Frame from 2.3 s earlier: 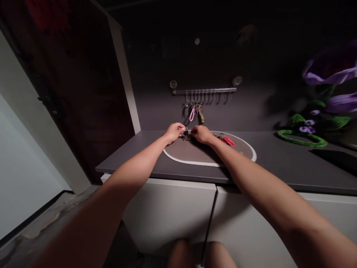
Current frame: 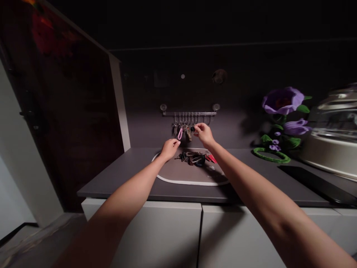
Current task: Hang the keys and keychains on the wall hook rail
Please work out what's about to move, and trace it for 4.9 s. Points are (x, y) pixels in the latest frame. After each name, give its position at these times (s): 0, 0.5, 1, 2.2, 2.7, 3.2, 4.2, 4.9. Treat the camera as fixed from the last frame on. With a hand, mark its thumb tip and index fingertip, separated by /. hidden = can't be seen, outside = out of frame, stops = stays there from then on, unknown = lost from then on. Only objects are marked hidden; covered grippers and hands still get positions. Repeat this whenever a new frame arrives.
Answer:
black-headed key on ring: hidden hidden hidden hidden hidden (182, 156) (178, 150) (180, 144)
left hand: (180, 142)/(180, 145) (180, 144)/(181, 146) (180, 144)/(181, 146) (179, 143)/(180, 145) (179, 146)/(181, 146) (180, 154)/(176, 157) (176, 148)/(175, 150) (174, 141)/(175, 141)
right hand: (194, 126)/(195, 127) (192, 121)/(192, 122) (190, 121)/(189, 122) (191, 127)/(193, 125) (191, 132)/(193, 129) (188, 148)/(186, 145) (187, 150)/(184, 149) (186, 148)/(184, 146)

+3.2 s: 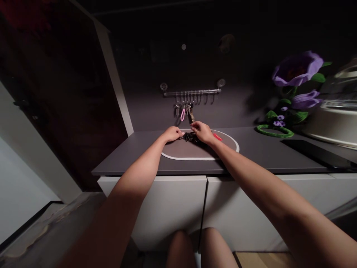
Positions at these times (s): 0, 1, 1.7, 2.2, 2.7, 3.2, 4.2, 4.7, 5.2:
black-headed key on ring: (186, 137) (182, 131) (184, 125) (185, 124) (186, 124) (190, 123) (198, 107) (196, 105) (196, 105)
left hand: (185, 134)/(181, 138) (181, 130)/(179, 131) (178, 123)/(179, 122) (181, 122)/(181, 123) (181, 121)/(180, 122) (187, 128)/(185, 127) (188, 128)/(190, 130) stops
right hand: (192, 128)/(190, 126) (191, 130)/(189, 130) (190, 128)/(188, 127) (189, 124)/(186, 124) (187, 125)/(188, 126) (192, 119)/(193, 121) (200, 103)/(200, 105) (198, 98)/(198, 99) (198, 100)/(199, 101)

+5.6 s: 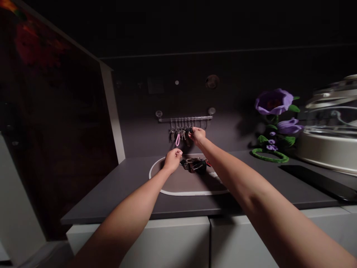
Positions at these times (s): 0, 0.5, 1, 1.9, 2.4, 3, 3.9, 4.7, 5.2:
bunch of keys with dark strap: hidden hidden (184, 165) (184, 165) (184, 165) (180, 159) (182, 155) (188, 155) (194, 144)
left hand: (181, 153)/(183, 154) (181, 153)/(182, 155) (180, 153)/(182, 154) (181, 161)/(180, 164) (180, 161)/(179, 163) (178, 150)/(178, 151) (181, 149)/(180, 148) (186, 149)/(187, 151) (186, 153)/(188, 157)

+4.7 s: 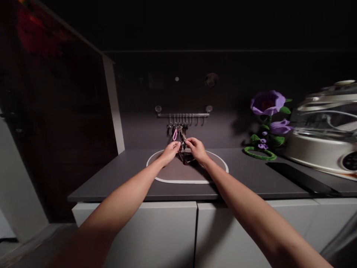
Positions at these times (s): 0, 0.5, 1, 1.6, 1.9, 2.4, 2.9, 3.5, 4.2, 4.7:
bunch of keys with dark strap: (183, 149) (189, 139) (189, 135) (189, 131) stops
left hand: (181, 143)/(182, 145) (182, 147)/(183, 151) (182, 147)/(182, 153) (181, 147)/(181, 153) (180, 147)/(181, 153) (181, 147)/(181, 153) (181, 150)/(181, 153) (187, 155)/(181, 160) (189, 158)/(185, 162) (185, 158)/(181, 162)
right hand: (185, 141)/(185, 142) (191, 128)/(192, 130) unknown

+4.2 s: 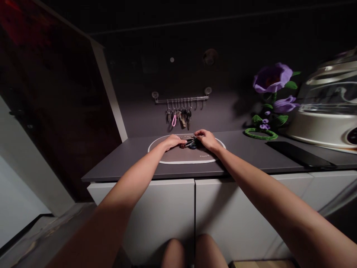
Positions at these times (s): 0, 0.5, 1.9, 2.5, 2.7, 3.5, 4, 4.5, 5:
keys with brown leather fob: (184, 145) (181, 144) (180, 129) (182, 131) (184, 130) (183, 128) (189, 131) (192, 125) (195, 115)
left hand: (189, 142)/(185, 146) (184, 141)/(181, 145) (173, 126)/(177, 125) (178, 127)/(183, 125) (180, 127)/(184, 125) (177, 126)/(181, 124) (183, 132)/(183, 133) (186, 134)/(186, 132) (184, 133)/(185, 136)
right hand: (198, 137)/(195, 135) (197, 136)/(194, 136) (191, 133)/(188, 132) (190, 131)/(190, 132) (191, 130)/(191, 131) (191, 127)/(191, 127) (197, 124)/(198, 126) (195, 112)/(196, 116) (195, 104)/(196, 105)

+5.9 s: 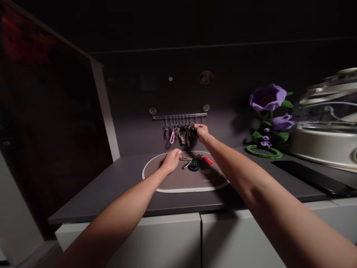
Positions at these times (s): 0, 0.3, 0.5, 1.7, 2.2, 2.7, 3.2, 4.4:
black and green car fob with keys: (194, 165) (194, 165) (194, 165) (193, 162) (191, 159) (184, 153) (182, 149) (182, 150)
left hand: (180, 151)/(183, 155) (180, 152)/(182, 154) (180, 152)/(181, 155) (200, 170)/(191, 165) (188, 156)/(185, 160) unknown
right hand: (193, 125)/(193, 126) (194, 127)/(195, 127) (196, 130)/(198, 127) (202, 155)/(199, 155) (201, 155)/(199, 155) (199, 156)/(197, 155) (194, 155)/(192, 153) (194, 154)/(193, 155)

